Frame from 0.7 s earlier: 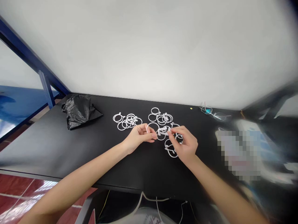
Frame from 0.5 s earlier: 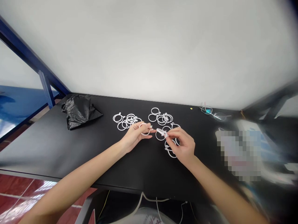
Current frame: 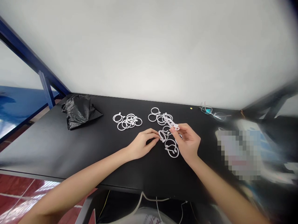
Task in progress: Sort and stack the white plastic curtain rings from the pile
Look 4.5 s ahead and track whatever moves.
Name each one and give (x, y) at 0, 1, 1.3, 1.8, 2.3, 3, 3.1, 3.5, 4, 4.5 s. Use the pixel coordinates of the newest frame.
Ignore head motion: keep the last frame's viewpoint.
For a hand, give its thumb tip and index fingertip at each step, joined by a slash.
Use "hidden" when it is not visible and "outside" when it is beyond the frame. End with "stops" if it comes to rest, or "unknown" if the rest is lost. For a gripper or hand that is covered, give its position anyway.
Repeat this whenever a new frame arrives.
white plastic curtain ring: (162, 136) (154, 137) (154, 137) (154, 137) (154, 137) (152, 136) (151, 136) (151, 136) (131, 115) hidden
white plastic curtain ring: (173, 125) (159, 135) (158, 135) (130, 113) (130, 113) (129, 113) (129, 113) (129, 113) hidden hidden
left hand: (158, 139)/(162, 140) (161, 142)/(162, 133) (160, 143)/(162, 133) (134, 117)/(131, 110) (134, 119)/(128, 114) (158, 138)/(158, 136) (158, 139)/(156, 135) (157, 141)/(154, 136) (135, 115)/(133, 109) (132, 116)/(130, 112)
right hand: (172, 130)/(174, 130) (165, 135)/(165, 134) (165, 136)/(165, 137) (168, 131)/(167, 128) (158, 146)/(155, 145) (160, 141)/(159, 137) (160, 140)/(158, 137) (161, 141)/(158, 141) (161, 140)/(160, 137) (163, 136)/(162, 137)

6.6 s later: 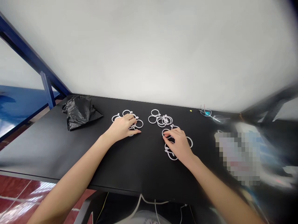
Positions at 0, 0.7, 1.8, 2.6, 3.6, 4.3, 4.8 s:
white plastic curtain ring: (166, 133) (155, 142) (154, 143) hidden hidden hidden hidden
left hand: (141, 131)/(135, 125) (159, 151)/(148, 147) (156, 145)/(153, 146) (142, 129)/(141, 126) (164, 138)/(165, 128) (158, 138)/(158, 140) (159, 136)/(156, 138)
right hand: (166, 136)/(163, 137) (158, 146)/(158, 139) (159, 148)/(156, 147) (158, 127)/(155, 120) (163, 136)/(160, 138) (160, 143)/(160, 142) (161, 140)/(158, 138)

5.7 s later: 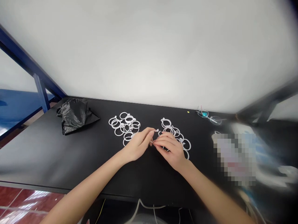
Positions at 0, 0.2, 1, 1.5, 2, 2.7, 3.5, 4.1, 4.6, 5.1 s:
white plastic curtain ring: (154, 136) (153, 137) (154, 147) (145, 136) (133, 127) stops
white plastic curtain ring: hidden hidden hidden hidden (167, 132) (160, 135) (155, 138) (155, 139) (155, 142) (153, 142)
left hand: (152, 131)/(157, 132) (152, 131)/(157, 134) (157, 140)/(155, 145) (155, 135)/(150, 137) (142, 128)/(136, 127) (157, 141)/(159, 129) (160, 143)/(152, 147) (160, 140)/(156, 134) (154, 139)/(154, 146) (152, 139)/(150, 149)
right hand: (157, 143)/(153, 145) (159, 142)/(158, 137) (158, 146)/(157, 150) (162, 140)/(161, 136) (167, 136)/(163, 133) (167, 141)/(167, 139) (158, 145)/(157, 136) (161, 144)/(156, 138) (157, 144)/(154, 143) (155, 145)/(152, 146)

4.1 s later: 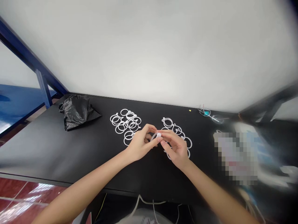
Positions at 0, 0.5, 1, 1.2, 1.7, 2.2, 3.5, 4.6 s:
white plastic curtain ring: hidden (166, 132) (166, 132) (166, 132) (166, 132) (156, 135) (146, 132) hidden
white plastic curtain ring: hidden (168, 122) (168, 122) (168, 122) (168, 122) (168, 122) (168, 122) (165, 129)
left hand: (161, 138)/(157, 132) (155, 136)/(155, 143) (153, 136)/(151, 146) (151, 131)/(151, 136) (145, 126)/(141, 124) (155, 131)/(159, 133) (155, 135)/(150, 129) (158, 135)/(160, 125)
right hand: (162, 141)/(158, 135) (158, 142)/(156, 140) (157, 143)/(153, 143) (161, 138)/(160, 131) (164, 135)/(163, 137) (158, 144)/(157, 140) (162, 137)/(161, 129) (166, 136)/(165, 135)

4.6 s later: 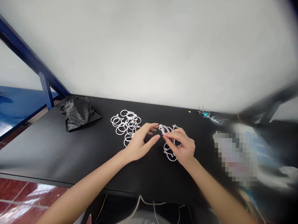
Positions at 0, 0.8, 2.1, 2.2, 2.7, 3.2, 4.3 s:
white plastic curtain ring: (164, 130) (157, 138) (154, 136) (148, 130) (142, 127) stops
white plastic curtain ring: hidden (167, 131) (167, 131) (167, 131) (163, 131) (160, 133) (160, 137)
left hand: (158, 136)/(160, 126) (159, 142)/(159, 133) (158, 139)/(158, 133) (151, 131)/(152, 126) (150, 131)/(150, 125) (161, 138)/(163, 131) (162, 140)/(165, 136)
right hand: (166, 137)/(164, 136) (161, 142)/(157, 139) (169, 133)/(164, 133) (168, 132)/(166, 131) (164, 135)/(162, 136) (161, 141)/(160, 138) (166, 135)/(163, 134)

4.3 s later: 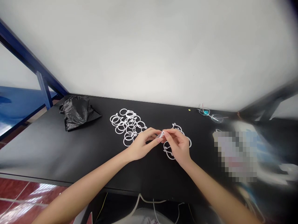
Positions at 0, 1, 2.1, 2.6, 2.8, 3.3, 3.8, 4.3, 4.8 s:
white plastic curtain ring: (160, 136) (146, 127) (147, 125) (147, 125) (147, 125) hidden hidden hidden hidden
white plastic curtain ring: (177, 128) (177, 129) (158, 133) (153, 138) (153, 139) (146, 131) (146, 133) hidden hidden
white plastic curtain ring: hidden hidden hidden (179, 133) (179, 133) (179, 133) (171, 130) (157, 133) (152, 140)
left hand: (162, 139)/(165, 135) (147, 129)/(149, 124) (159, 137)/(162, 129) (160, 135)/(161, 141) (160, 136)/(161, 140) (151, 133)/(149, 128) (155, 136)/(155, 128) (160, 137)/(160, 129) (160, 137)/(156, 141)
right hand: (166, 133)/(163, 133) (172, 127)/(177, 122) (165, 133)/(164, 132) (160, 139)/(157, 138) (161, 139)/(156, 139) (172, 128)/(176, 122) (169, 130)/(168, 125) (165, 134)/(165, 132) (159, 138)/(158, 138)

